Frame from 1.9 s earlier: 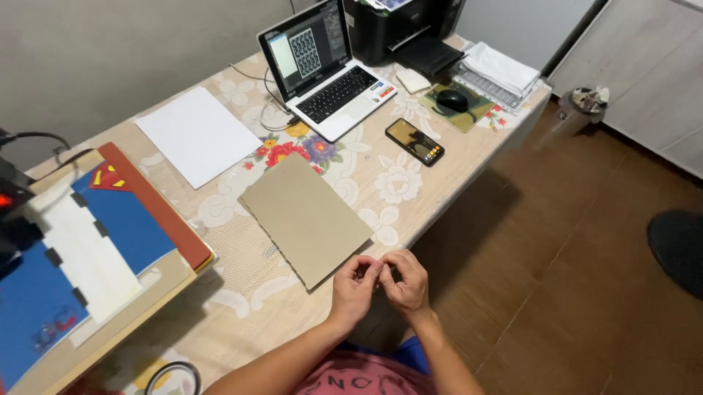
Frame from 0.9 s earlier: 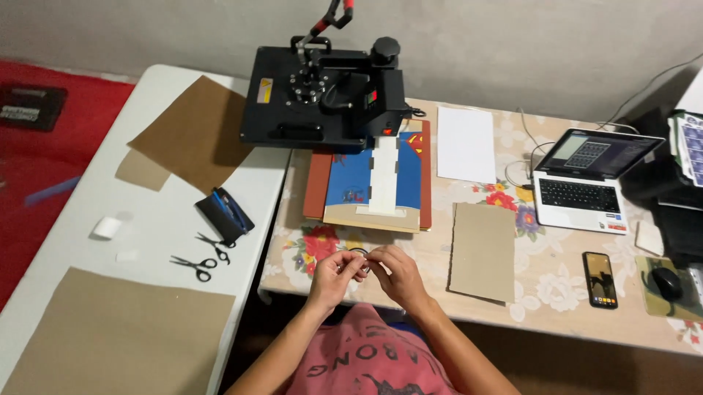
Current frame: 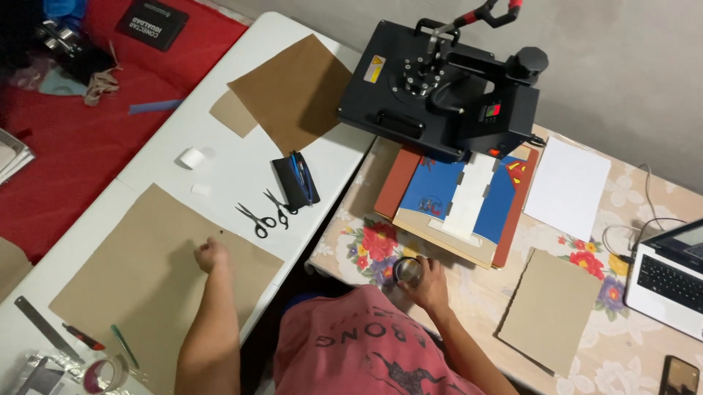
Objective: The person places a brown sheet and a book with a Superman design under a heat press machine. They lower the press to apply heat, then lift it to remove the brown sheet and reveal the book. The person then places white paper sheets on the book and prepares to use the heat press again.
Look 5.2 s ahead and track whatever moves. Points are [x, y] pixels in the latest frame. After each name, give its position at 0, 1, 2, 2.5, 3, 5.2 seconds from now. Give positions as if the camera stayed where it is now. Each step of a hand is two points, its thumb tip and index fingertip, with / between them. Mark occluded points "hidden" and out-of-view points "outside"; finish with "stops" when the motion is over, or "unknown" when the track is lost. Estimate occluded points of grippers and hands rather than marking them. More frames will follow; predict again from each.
black swing-away heat press head: [415, 88] [418, 75] [424, 100] [439, 148] [469, 169] [457, 174]
left hand: [209, 233]/[206, 243] [373, 121]/[373, 100] [405, 153]/[404, 138] [470, 202]/[469, 189] [515, 219]/[526, 198] unknown
right hand: [401, 285]/[418, 257] [421, 273]/[420, 276] [470, 279]/[467, 279] [492, 268]/[492, 267] [501, 231]/[522, 224] [526, 212]/[535, 211]

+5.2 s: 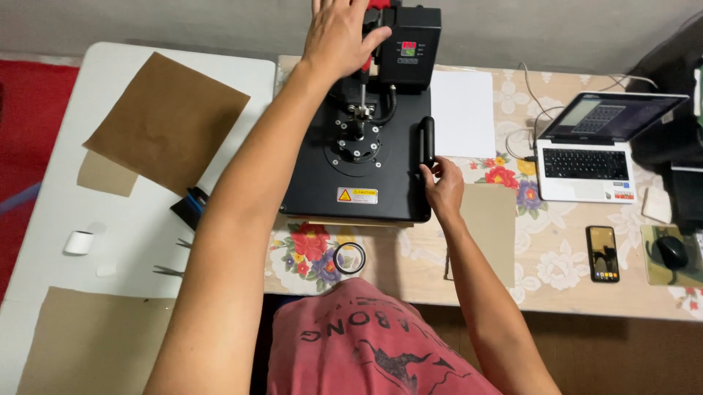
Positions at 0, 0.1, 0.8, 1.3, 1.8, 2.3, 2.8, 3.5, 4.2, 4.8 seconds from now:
black swing-away heat press head: [357, 148] [357, 147] [313, 131] [285, 83] [281, 76] stops
glossy brown protective sheet: [167, 123] [167, 123] [167, 123] [167, 123] [157, 113] [152, 161] [213, 268] [257, 327] [362, 219] [366, 208]
right hand: [424, 165]/[432, 160] [423, 165]/[434, 157] [337, 186]/[343, 176] [250, 150]/[265, 141] [260, 215]/[267, 197] [304, 225]/[305, 222] [290, 193]/[273, 221] [362, 225]/[358, 220] [445, 200]/[449, 191] [430, 164]/[441, 153]

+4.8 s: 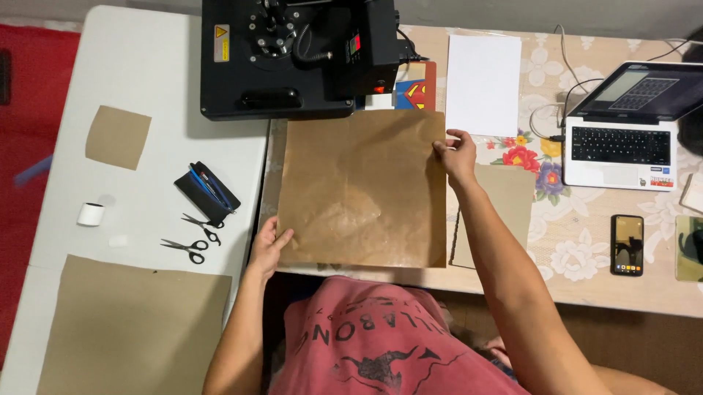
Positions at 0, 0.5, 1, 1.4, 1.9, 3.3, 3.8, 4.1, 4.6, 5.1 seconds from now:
black swing-away heat press head: [277, 42] [277, 42] [277, 42] [277, 42] [281, 60] [362, 123] [375, 126] [369, 127] stops
glossy brown protective sheet: [364, 189] [366, 162] [368, 141] [385, 204] stops
left hand: [293, 227]/[288, 216] [298, 213]/[286, 206] [295, 192]/[283, 190] [262, 149]/[242, 137] [286, 124]/[276, 110] [438, 151]/[428, 145] [429, 155]/[422, 141] [333, 190]/[332, 189] [313, 249]/[310, 248] [346, 242]/[336, 244]
right hand: [434, 144]/[447, 132] [433, 158]/[446, 152] [434, 142]/[445, 136] [442, 168]/[462, 161] [412, 177]/[422, 170] [453, 276]/[457, 276] [444, 236]/[448, 232] [452, 206]/[456, 202] [417, 261]/[419, 261] [409, 268]/[412, 268]

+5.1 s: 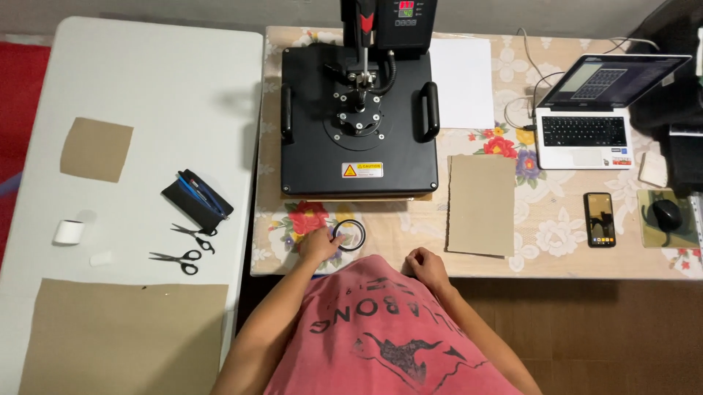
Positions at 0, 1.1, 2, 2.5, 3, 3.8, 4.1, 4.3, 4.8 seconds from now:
stack of torn-edged tan cardboard sheets: [481, 205] [529, 199] [424, 169] [323, 173] [154, 150] [66, 197] [35, 214] [29, 213] [47, 206]
thin dark tape roll: [349, 235] [329, 230] stops
left hand: [343, 237]/[332, 240] [381, 248]/[377, 246] [386, 214]/[386, 198] [280, 224]/[274, 201] [88, 252]/[99, 237] [110, 262]/[116, 266] [96, 263]/[101, 271] [34, 262]/[18, 236] [64, 245]/[52, 238]
right hand: [406, 257]/[408, 258] [537, 230]/[548, 229] [495, 211]/[506, 191] [388, 224]/[397, 177] [299, 188]/[308, 178] [120, 314]/[81, 291] [156, 242]/[171, 168] [196, 219]/[198, 175] [191, 230]/[199, 198]

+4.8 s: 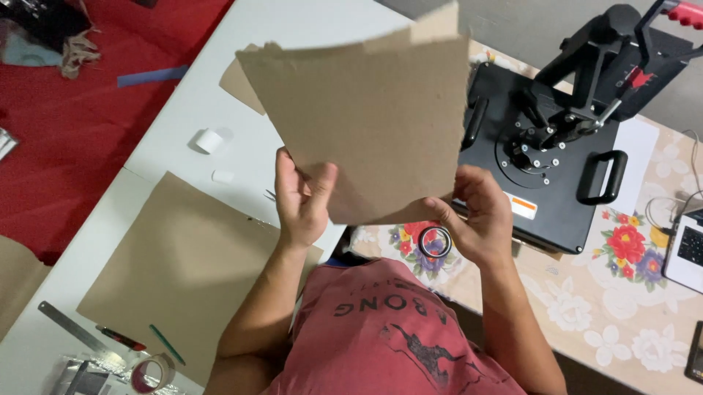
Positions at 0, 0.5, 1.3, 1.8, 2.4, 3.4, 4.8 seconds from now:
black swing-away heat press head: [532, 154] [532, 154] [532, 154] [532, 154] [532, 154] [532, 154] [511, 147]
stack of torn-edged tan cardboard sheets: [362, 129] [369, 208] [352, 140] [300, 144] [267, 101] [284, 102] [284, 102]
left hand: [326, 166]/[316, 155] [305, 180]/[336, 165] [313, 175]/[304, 178] [280, 172]/[259, 164] [258, 112]/[239, 129] [567, 105]/[551, 90] unknown
right hand: [424, 199]/[450, 174] [452, 193]/[450, 196] [419, 200]/[431, 187] [401, 254]/[408, 235] [415, 266]/[420, 256] [614, 212]/[617, 216] [617, 159]/[634, 153]

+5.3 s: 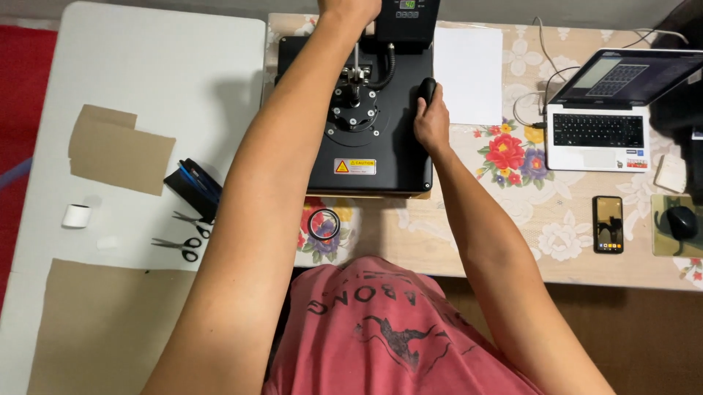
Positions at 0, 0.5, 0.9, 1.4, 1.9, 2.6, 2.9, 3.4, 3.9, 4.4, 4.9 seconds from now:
right hand: [421, 96]/[438, 82] [416, 100]/[425, 88] [412, 104]/[425, 89] [411, 104]/[425, 90] [411, 105]/[426, 89] [410, 105]/[422, 93] stops

